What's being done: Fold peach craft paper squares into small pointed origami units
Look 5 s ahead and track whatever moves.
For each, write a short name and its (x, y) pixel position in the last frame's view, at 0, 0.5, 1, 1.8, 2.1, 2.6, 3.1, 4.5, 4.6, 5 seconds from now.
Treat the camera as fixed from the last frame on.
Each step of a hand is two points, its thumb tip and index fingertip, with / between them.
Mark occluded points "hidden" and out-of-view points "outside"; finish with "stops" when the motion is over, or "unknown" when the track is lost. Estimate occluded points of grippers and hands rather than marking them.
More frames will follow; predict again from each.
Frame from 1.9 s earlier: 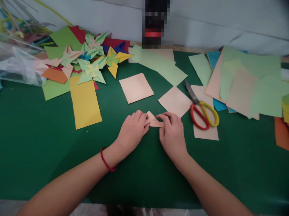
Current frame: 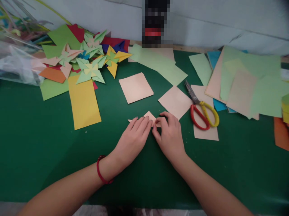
folded peach origami paper: (150, 118) (148, 119) (148, 122) (148, 122) (148, 122) (148, 122) (149, 121) (150, 127) (150, 127) (147, 124)
left hand: (145, 132)/(152, 122) (153, 143)/(152, 126) (150, 146)/(146, 129) (147, 144)/(143, 129) (144, 140)/(143, 127) (137, 131)/(142, 126) (138, 130)/(145, 123) (151, 131)/(151, 120) (151, 132)/(151, 120) (149, 128)/(148, 124)
right hand: (156, 124)/(156, 123) (156, 124)/(156, 123) (157, 124)/(156, 122) (157, 124)/(156, 123) (157, 124)/(156, 123) (162, 122)/(162, 120) (164, 123)/(162, 121) (158, 130)/(155, 124) (157, 131)/(154, 125) (156, 131)/(149, 126)

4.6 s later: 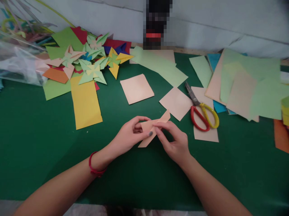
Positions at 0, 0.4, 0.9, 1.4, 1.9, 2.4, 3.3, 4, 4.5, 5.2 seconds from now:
folded peach origami paper: (150, 128) (148, 124) (146, 124) (145, 125) (145, 126) (145, 126) (146, 125) (144, 127) (143, 127) (146, 126)
left hand: (152, 133)/(151, 121) (150, 129)/(149, 125) (150, 127)/(149, 125) (149, 128)/(151, 123) (149, 127)/(148, 127) (147, 122)/(147, 125) (147, 123)/(143, 126) (146, 125)/(142, 127) (145, 125)/(145, 122) (145, 123)/(141, 127)
right hand: (158, 131)/(154, 126) (157, 132)/(150, 127) (156, 132)/(149, 128) (157, 133)/(150, 130) (156, 131)/(149, 128) (155, 132)/(148, 129) (155, 131)/(150, 130) (152, 131)/(147, 132) (151, 131)/(147, 128) (148, 133)/(147, 129)

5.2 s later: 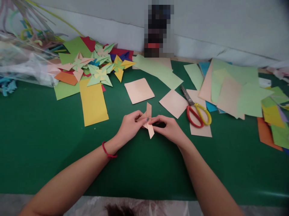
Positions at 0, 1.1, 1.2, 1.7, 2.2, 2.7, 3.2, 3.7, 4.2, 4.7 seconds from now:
folded peach origami paper: (149, 121) (148, 116) (148, 116) (148, 115) (149, 115) (150, 115) (150, 115) (151, 114) (151, 114) (148, 115)
left hand: (148, 118)/(144, 122) (148, 117)/(145, 120) (148, 116)/(145, 120) (148, 115)/(145, 119) (151, 114)/(146, 118) (151, 115)/(148, 118) (151, 115)/(148, 120) (154, 118)/(151, 117) (153, 116)/(152, 117) (149, 112)/(145, 120)
right hand: (151, 127)/(149, 124) (153, 123)/(152, 122) (154, 123)/(153, 121) (154, 122)/(154, 121) (155, 119)/(156, 119) (156, 119)/(156, 119) (156, 120)/(156, 119) (157, 119)/(158, 118) (157, 119)/(157, 118) (155, 121)/(154, 120)

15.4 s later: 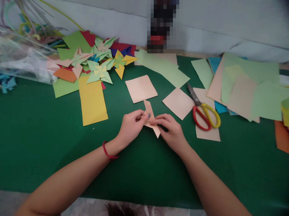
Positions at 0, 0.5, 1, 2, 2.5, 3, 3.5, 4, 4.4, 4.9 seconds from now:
folded peach origami paper: (150, 119) (150, 118) (151, 117) (153, 117) (153, 117) (154, 117) (155, 115) stops
left hand: (149, 115)/(147, 122) (150, 114)/(145, 121) (150, 115)/(148, 121) (154, 121)/(152, 122) (154, 121)/(152, 123) (155, 121)/(154, 120) (156, 123)/(147, 127) (157, 121)/(148, 126) (157, 121)/(149, 126) (154, 118)/(157, 125)
right hand: (157, 124)/(150, 124) (158, 125)/(151, 125) (155, 122)/(157, 122) (157, 120)/(160, 120) (158, 121)/(160, 120) (158, 120)/(159, 122) (158, 120)/(160, 123) (159, 120)/(161, 124) (158, 120)/(161, 124) (161, 120)/(162, 123)

